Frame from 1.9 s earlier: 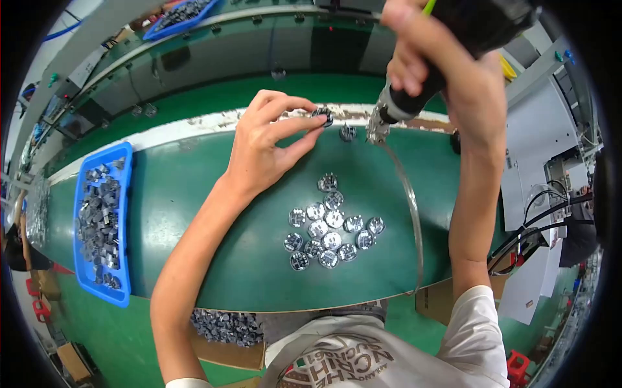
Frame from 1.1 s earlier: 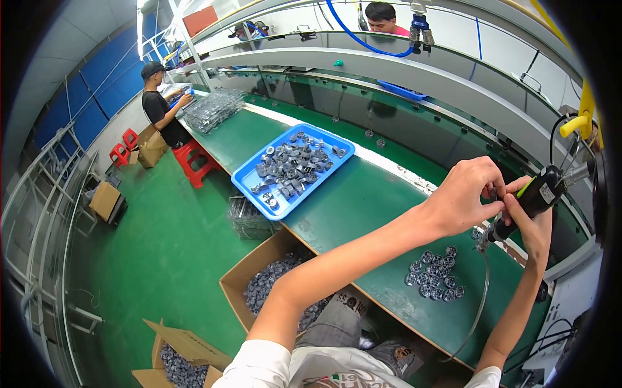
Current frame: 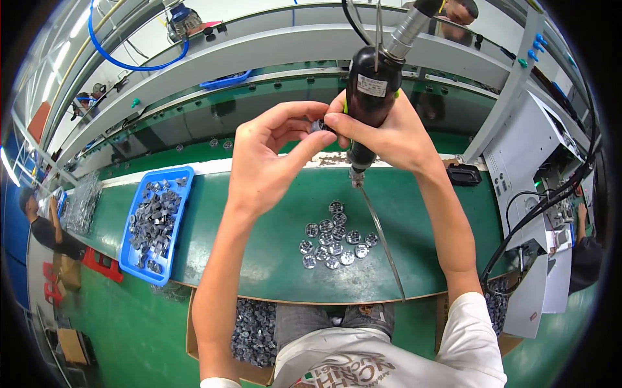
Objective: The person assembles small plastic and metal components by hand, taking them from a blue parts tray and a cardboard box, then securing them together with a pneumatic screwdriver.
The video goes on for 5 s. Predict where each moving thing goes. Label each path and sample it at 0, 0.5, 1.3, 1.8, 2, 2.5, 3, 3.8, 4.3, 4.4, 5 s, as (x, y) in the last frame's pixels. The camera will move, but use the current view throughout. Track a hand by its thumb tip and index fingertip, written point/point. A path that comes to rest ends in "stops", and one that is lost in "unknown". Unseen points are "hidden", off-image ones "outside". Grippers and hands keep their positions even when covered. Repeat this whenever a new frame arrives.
black pneumatic screwdriver: (369, 109) (360, 106) (351, 115) (359, 112) (379, 96) (398, 109) (389, 126) (415, 113) (418, 107) (430, 110) (455, 124)
bunch of round metal-and-plastic components: (335, 242) (335, 242) (335, 242) (335, 242) (335, 242) (335, 242) (335, 242) (335, 242) (335, 242) (335, 242) (309, 243)
round grey plug component: (319, 127) (322, 131) (305, 133) (314, 116) (294, 140) (324, 188) (327, 191) hidden hidden hidden hidden
left hand: (331, 137)/(326, 109) (326, 129)/(320, 121) (309, 141)/(303, 115) (312, 123)/(305, 97) (292, 140)/(290, 122) (333, 188)/(322, 186) (332, 197)/(333, 184) (124, 203)/(121, 198) (167, 155)/(165, 144) (275, 161)/(274, 137) (343, 246)/(338, 217)
right hand: (329, 118)/(334, 123) (327, 120)/(330, 123) (317, 137)/(321, 132) (324, 123)/(323, 117) (338, 92)/(337, 100) (363, 69)/(364, 90) (387, 53)/(378, 88) (404, 81)/(399, 92) (381, 88)/(389, 104) (397, 85)/(402, 105) (435, 88)/(431, 98)

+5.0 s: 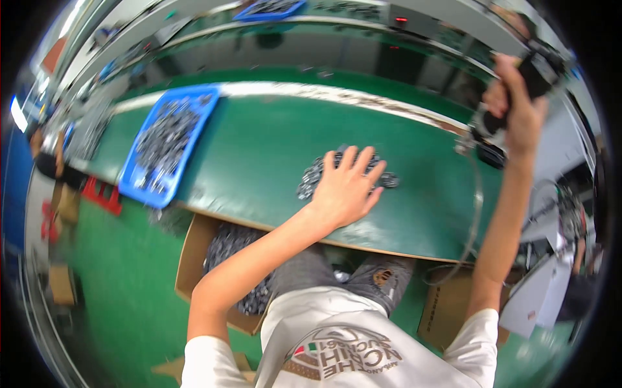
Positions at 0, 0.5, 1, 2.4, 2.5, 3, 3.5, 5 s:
black pneumatic screwdriver: (513, 95) (493, 103) (500, 96) (494, 97) (494, 96) (496, 97) (492, 90) (471, 93)
blue plastic tray: (168, 143) (168, 143) (168, 143) (166, 239) (166, 267) (199, 292) (110, 251) (230, 118)
heap of grey plastic parts: (166, 142) (166, 142) (166, 142) (162, 222) (162, 256) (233, 260) hidden hidden
left hand: (374, 191)/(374, 160) (224, 261)/(221, 250) (207, 227)/(205, 208) (142, 301)/(142, 294) (145, 328)/(145, 320) (193, 316)/(168, 302) (111, 320)/(106, 316) (398, 161)/(389, 143)
right hand: (503, 58)/(496, 66) (502, 56)/(492, 65) (503, 58)/(492, 69) (512, 68)/(505, 85) (513, 74)/(509, 89) (507, 72)/(500, 82) (493, 55)/(485, 63) (507, 66)/(479, 57)

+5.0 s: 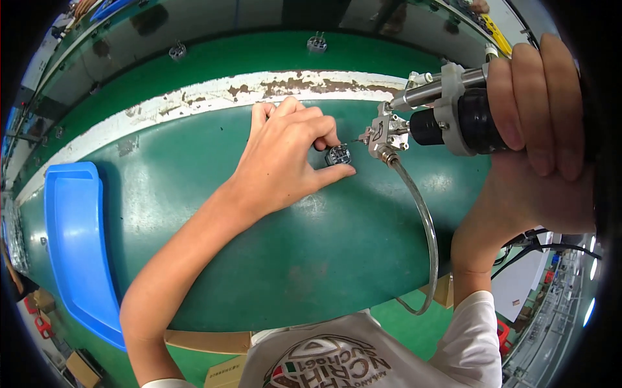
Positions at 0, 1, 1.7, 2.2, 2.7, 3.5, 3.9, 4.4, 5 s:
black pneumatic screwdriver: (515, 116) (467, 107) (450, 89) (496, 84) (479, 88) (456, 75) (430, 56) (569, 116) hidden
round grey plug component: (337, 155) (337, 155) (338, 155) (330, 144) (336, 141) (339, 141) (341, 141) (330, 161) (326, 188)
round grey plug component: (177, 51) (177, 51) (177, 51) (177, 51) (177, 51) (177, 51) (177, 51) (177, 51) (328, 58)
left hand: (339, 173)/(320, 151) (340, 164)/(319, 147) (341, 164)/(320, 148) (335, 162)/(327, 139) (337, 161)/(340, 104) (339, 158)/(343, 109) (340, 158)/(339, 106) (333, 172)/(351, 103) (321, 75)/(315, 48)

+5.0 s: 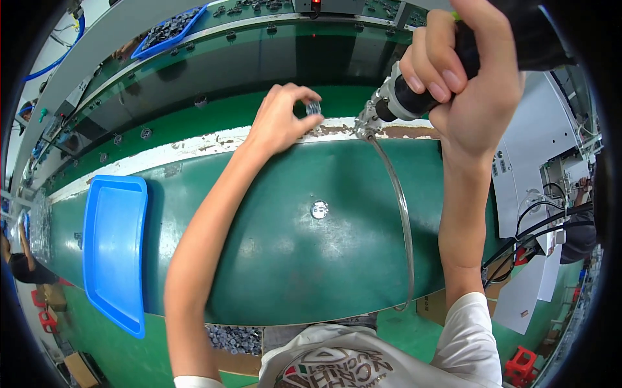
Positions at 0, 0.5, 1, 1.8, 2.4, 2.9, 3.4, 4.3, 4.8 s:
black pneumatic screwdriver: (459, 60) (379, 82) (381, 83) (412, 87) (409, 85) (414, 86) (419, 82) (390, 364) (390, 364)
round grey plug component: (313, 109) (317, 167) (318, 168) (316, 159) (318, 154) (315, 153) (319, 159) outside outside
left hand: (320, 120)/(314, 98) (320, 179)/(327, 136) (325, 176)/(321, 155) (320, 165)/(316, 160) (316, 158)/(313, 153) (315, 154)/(312, 149) (316, 161)/(315, 157) (247, 371)/(241, 377) outside
right hand: outside/(448, 4) outside/(346, 30) outside/(341, 29) outside/(386, 15) outside/(403, 56) outside/(390, 29) outside/(385, 20) outside/(444, 345) outside

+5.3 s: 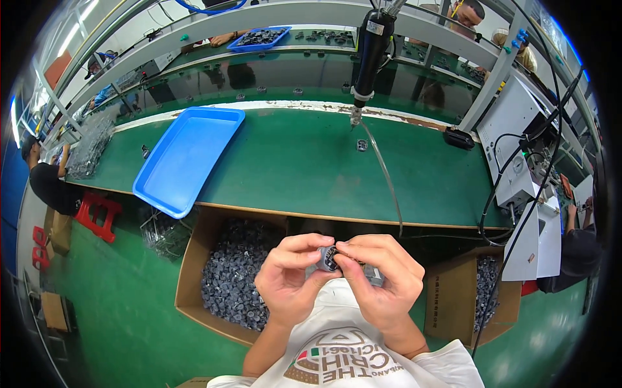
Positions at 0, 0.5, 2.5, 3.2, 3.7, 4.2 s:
black pneumatic screwdriver: (369, 60) (369, 60) (370, 35) (417, 70) (407, 69) (398, 77)
round grey plug component: (329, 258) (325, 248) (347, 146) (355, 139) stops
left hand: (337, 275)/(314, 257) (327, 261)/(304, 242) (344, 143)/(346, 141) (352, 127)/(357, 128) (351, 126)/(356, 120) (350, 148)/(352, 132)
right hand: (335, 261)/(343, 247) (332, 249)/(342, 238) (405, 22)/(387, 23) (453, 69)/(438, 70) (440, 62)/(425, 66) (429, 59)/(415, 66)

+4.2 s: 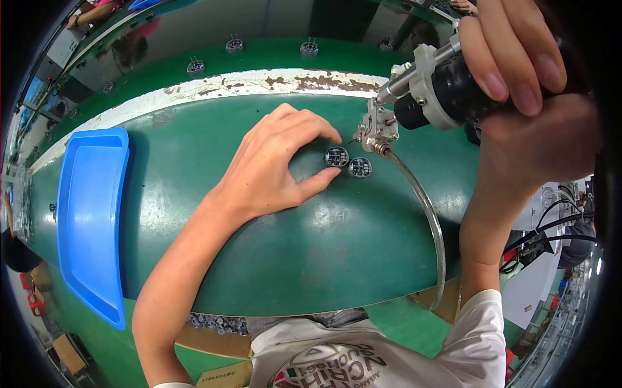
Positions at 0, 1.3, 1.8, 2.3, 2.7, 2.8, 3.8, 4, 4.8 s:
black pneumatic screwdriver: (491, 78) (454, 73) (433, 60) (546, 85) (472, 70) (457, 70) (446, 54) (563, 100) (529, 67)
round grey plug component: (336, 157) hidden (344, 156) (330, 150) (327, 156) (328, 157) (327, 157) (334, 169) (334, 175)
round grey plug component: (195, 67) (195, 67) (195, 67) (195, 67) (195, 67) (195, 67) (195, 67) (195, 67) (338, 124)
right hand: (552, 64)/(518, 57) (489, 14)/(451, 34) outside/(422, 15) unknown

